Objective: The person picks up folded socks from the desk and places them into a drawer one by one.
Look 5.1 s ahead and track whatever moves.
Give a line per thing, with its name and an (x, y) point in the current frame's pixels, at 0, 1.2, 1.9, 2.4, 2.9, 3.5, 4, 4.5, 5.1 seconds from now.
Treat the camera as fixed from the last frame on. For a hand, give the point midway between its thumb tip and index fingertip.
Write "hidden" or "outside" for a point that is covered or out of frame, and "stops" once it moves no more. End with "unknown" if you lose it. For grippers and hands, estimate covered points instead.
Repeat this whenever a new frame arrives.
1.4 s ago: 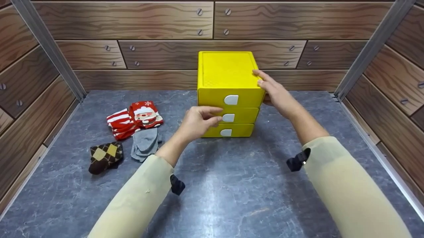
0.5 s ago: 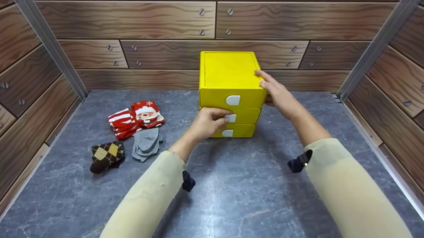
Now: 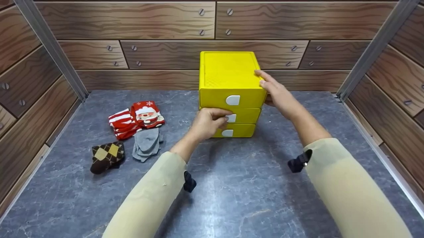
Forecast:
yellow plastic drawer with white handle: (231, 116) (232, 126) (234, 135) (235, 141) (236, 145) (237, 154) (237, 157) stops
left hand: (236, 120) (238, 131) (239, 140) (240, 145) (241, 150) (242, 157) (242, 161) (243, 164) (227, 171)
right hand: (262, 81) (262, 81) (262, 80) (262, 80) (262, 81) (261, 81) (257, 89) stops

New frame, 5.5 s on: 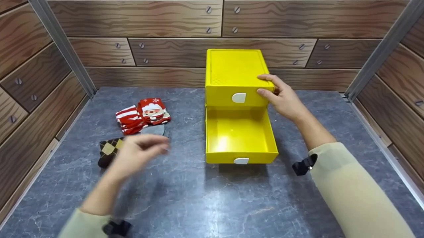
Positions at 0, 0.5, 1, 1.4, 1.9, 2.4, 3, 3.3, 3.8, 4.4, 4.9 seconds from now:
brown argyle folded socks: (110, 150) (110, 150) (110, 150) (115, 150) (115, 151) (115, 152) (120, 149) (133, 137) (181, 125) (232, 124) (251, 133)
left hand: (176, 147) (126, 129) (120, 144) (124, 149) (125, 149) (126, 150) (129, 146) (140, 135) (187, 124) (238, 123) (257, 131)

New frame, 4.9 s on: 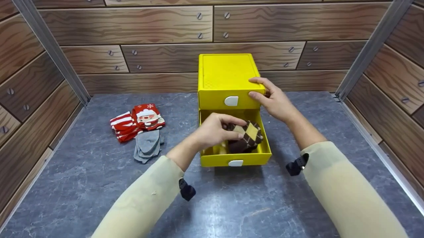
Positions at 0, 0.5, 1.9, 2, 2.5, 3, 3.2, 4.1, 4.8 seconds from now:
left hand: (250, 133) (254, 144) (194, 128) (183, 128) (153, 131) (154, 139) (156, 141) stops

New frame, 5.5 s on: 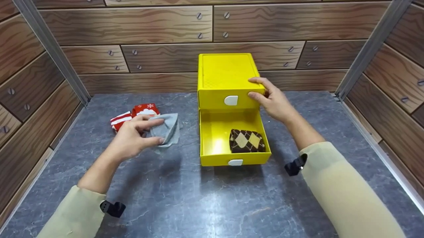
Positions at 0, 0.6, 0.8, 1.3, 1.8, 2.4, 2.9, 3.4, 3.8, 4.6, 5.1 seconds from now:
gray folded socks: (164, 130) (200, 127) (208, 128) (217, 133) (218, 135) (215, 139) stops
left hand: (172, 133) (205, 130) (213, 130) (223, 133) (225, 137) (221, 143) (222, 145) (222, 144) (219, 138) (233, 164) (239, 174)

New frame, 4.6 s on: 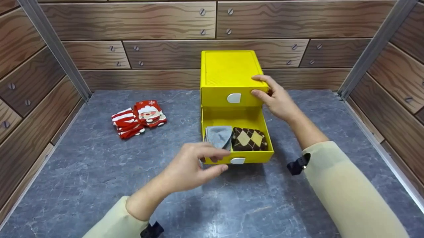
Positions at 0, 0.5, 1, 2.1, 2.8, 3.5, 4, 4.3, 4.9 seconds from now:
yellow plastic drawer with white handle: (238, 157) (238, 157) (238, 157) (237, 151) (235, 134) (232, 121) (231, 117) stops
left hand: (235, 163) (241, 172) (243, 168) (242, 154) (240, 137) (238, 125) (237, 121) stops

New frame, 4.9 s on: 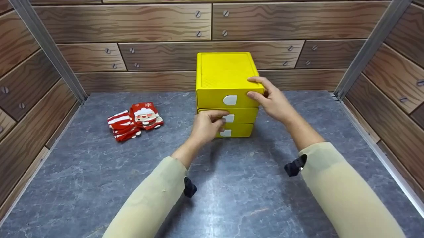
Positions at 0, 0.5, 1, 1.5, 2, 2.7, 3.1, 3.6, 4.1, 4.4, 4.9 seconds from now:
yellow plastic drawer with white handle: (227, 131) (227, 131) (227, 131) (226, 130) (226, 130) (227, 140) (228, 148) (229, 157) (229, 165) stops
left hand: (232, 120) (226, 131) (228, 134) (231, 134) (231, 135) (232, 144) (232, 152) (233, 161) (233, 168) stops

